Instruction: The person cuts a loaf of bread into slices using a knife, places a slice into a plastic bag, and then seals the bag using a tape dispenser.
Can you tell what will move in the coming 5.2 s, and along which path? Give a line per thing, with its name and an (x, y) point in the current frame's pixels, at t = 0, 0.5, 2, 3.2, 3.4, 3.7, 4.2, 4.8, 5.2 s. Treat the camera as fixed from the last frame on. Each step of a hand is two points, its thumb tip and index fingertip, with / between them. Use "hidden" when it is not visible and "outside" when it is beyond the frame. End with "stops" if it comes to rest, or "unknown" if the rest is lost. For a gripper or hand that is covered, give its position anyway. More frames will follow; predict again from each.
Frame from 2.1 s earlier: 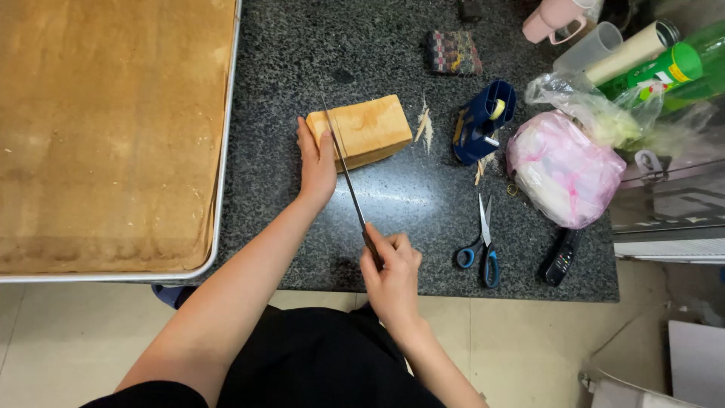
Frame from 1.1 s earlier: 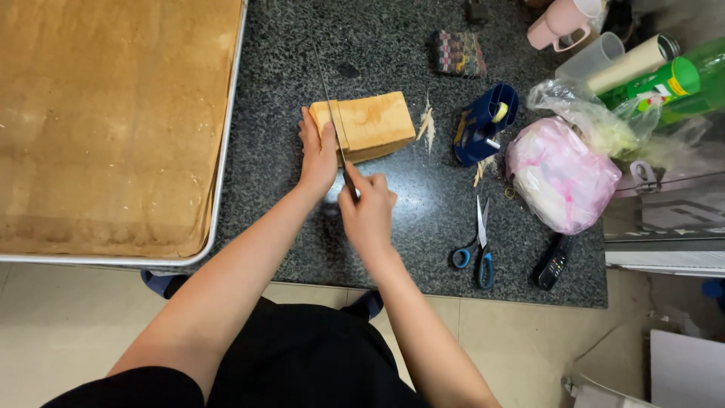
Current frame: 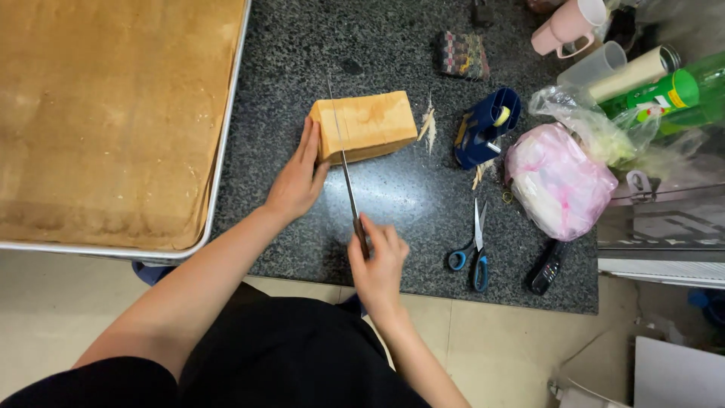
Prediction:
long bread knife: (348, 178) (341, 134) (347, 183) (340, 154) (349, 198) (338, 152) (344, 184) (345, 184) (341, 167)
right hand: (354, 238)/(361, 218) (346, 194)/(351, 173) (355, 241)/(360, 221) (345, 208)/(349, 187) (360, 259)/(363, 238) (343, 209)/(349, 188) (354, 242)/(358, 222) (354, 242)/(358, 221) (348, 222)/(352, 202)

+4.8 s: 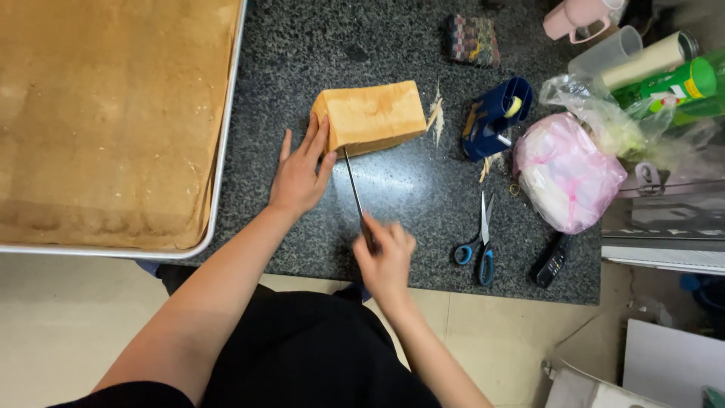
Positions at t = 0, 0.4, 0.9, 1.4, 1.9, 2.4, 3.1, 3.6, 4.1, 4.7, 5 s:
long bread knife: (352, 179) (348, 162) (344, 148) (350, 178) (355, 194) (344, 152) (343, 150) (338, 134) (350, 187) (354, 199) (340, 133)
right hand: (361, 239)/(365, 218) (355, 219)/(359, 198) (350, 207)/(354, 186) (359, 236)/(364, 215) (364, 255)/(368, 234) (351, 207)/(355, 186) (351, 204)/(355, 185) (344, 190)/(349, 170) (358, 247)/(363, 226) (363, 258)/(367, 238) (347, 188)/(350, 169)

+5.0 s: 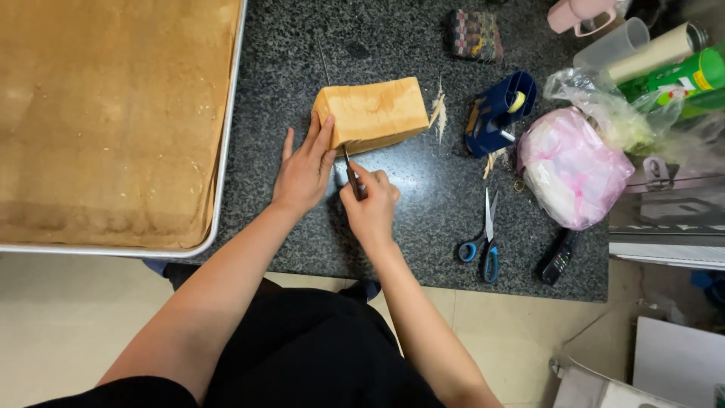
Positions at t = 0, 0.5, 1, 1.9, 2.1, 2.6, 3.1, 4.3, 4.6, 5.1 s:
long bread knife: (341, 130) (350, 181) (353, 192) (348, 170) (340, 135) (347, 168) (352, 196) (347, 173) (345, 167) (350, 194)
right hand: (348, 186)/(351, 166) (359, 239)/(363, 219) (364, 252)/(368, 231) (355, 228)/(359, 208) (349, 194)/(353, 173) (355, 225)/(359, 205) (359, 256)/(365, 236) (357, 232)/(360, 213) (355, 226)/(358, 206) (360, 253)/(364, 234)

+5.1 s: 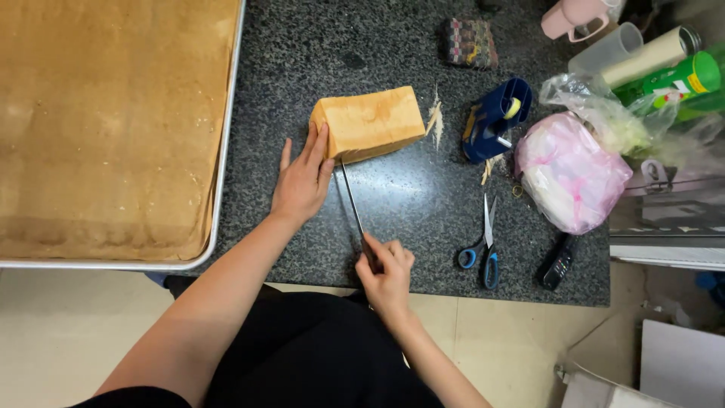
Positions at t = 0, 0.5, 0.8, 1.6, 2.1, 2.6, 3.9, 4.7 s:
long bread knife: (351, 198) (345, 163) (350, 190) (342, 154) (350, 191) (348, 194) (346, 150) (354, 182)
left hand: (330, 160)/(322, 123) (330, 159)/(323, 122) (329, 159)/(323, 123) (329, 158)/(322, 122) (329, 158)/(322, 123) (331, 164)/(321, 123) (331, 170)/(304, 119) (329, 121)/(307, 102)
right hand: (363, 257)/(366, 238) (354, 219)/(357, 200) (361, 250)/(364, 229) (349, 207)/(353, 187) (360, 248)/(363, 228) (358, 252)/(361, 231) (351, 212)/(355, 191) (368, 249)/(369, 226)

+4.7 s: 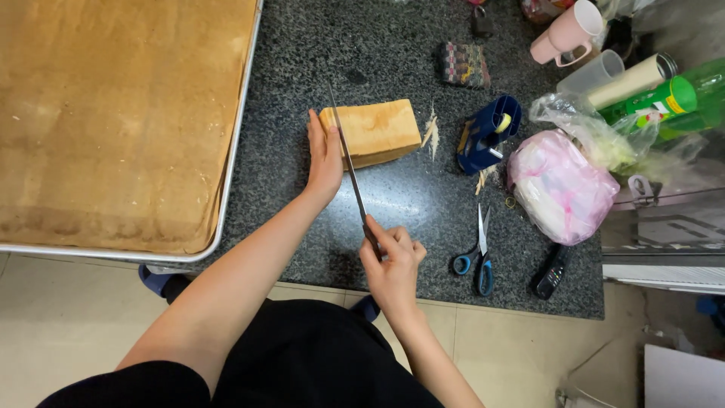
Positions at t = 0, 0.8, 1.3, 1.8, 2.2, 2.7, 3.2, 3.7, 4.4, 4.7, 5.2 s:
long bread knife: (353, 179) (335, 119) (341, 159) (348, 195) (334, 152) (341, 175) (344, 198) (336, 160) (342, 188) (335, 156) (338, 177)
left hand: (331, 127)/(311, 111) (331, 131)/(314, 112) (328, 129)/(313, 111) (327, 129)/(313, 110) (318, 125)/(309, 109) (322, 176)/(315, 139) (322, 174)/(317, 132) stops
right hand: (365, 243)/(366, 221) (343, 180)/(347, 156) (350, 218)/(354, 194) (357, 257)/(361, 235) (341, 210)/(345, 188) (348, 229)/(352, 210) (352, 251)/(355, 231) (343, 213)/(347, 191) (350, 246)/(354, 225) (339, 206)/(343, 187) (347, 231)/(350, 211)

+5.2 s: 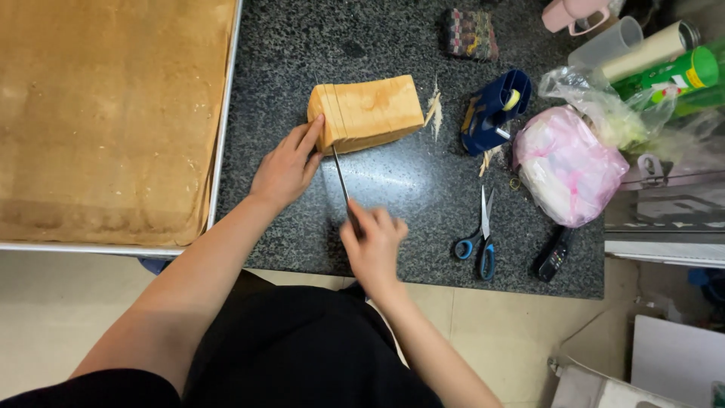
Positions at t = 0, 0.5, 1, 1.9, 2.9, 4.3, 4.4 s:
long bread knife: (339, 167) (344, 188) (335, 160) (338, 172) (332, 149) (339, 183) (340, 185)
right hand: (348, 225)/(351, 203) (352, 246)/(355, 224) (344, 217)/(347, 197) (345, 230)/(350, 209) (338, 204)/(342, 182) (347, 241)/(351, 219) (348, 245)/(352, 223)

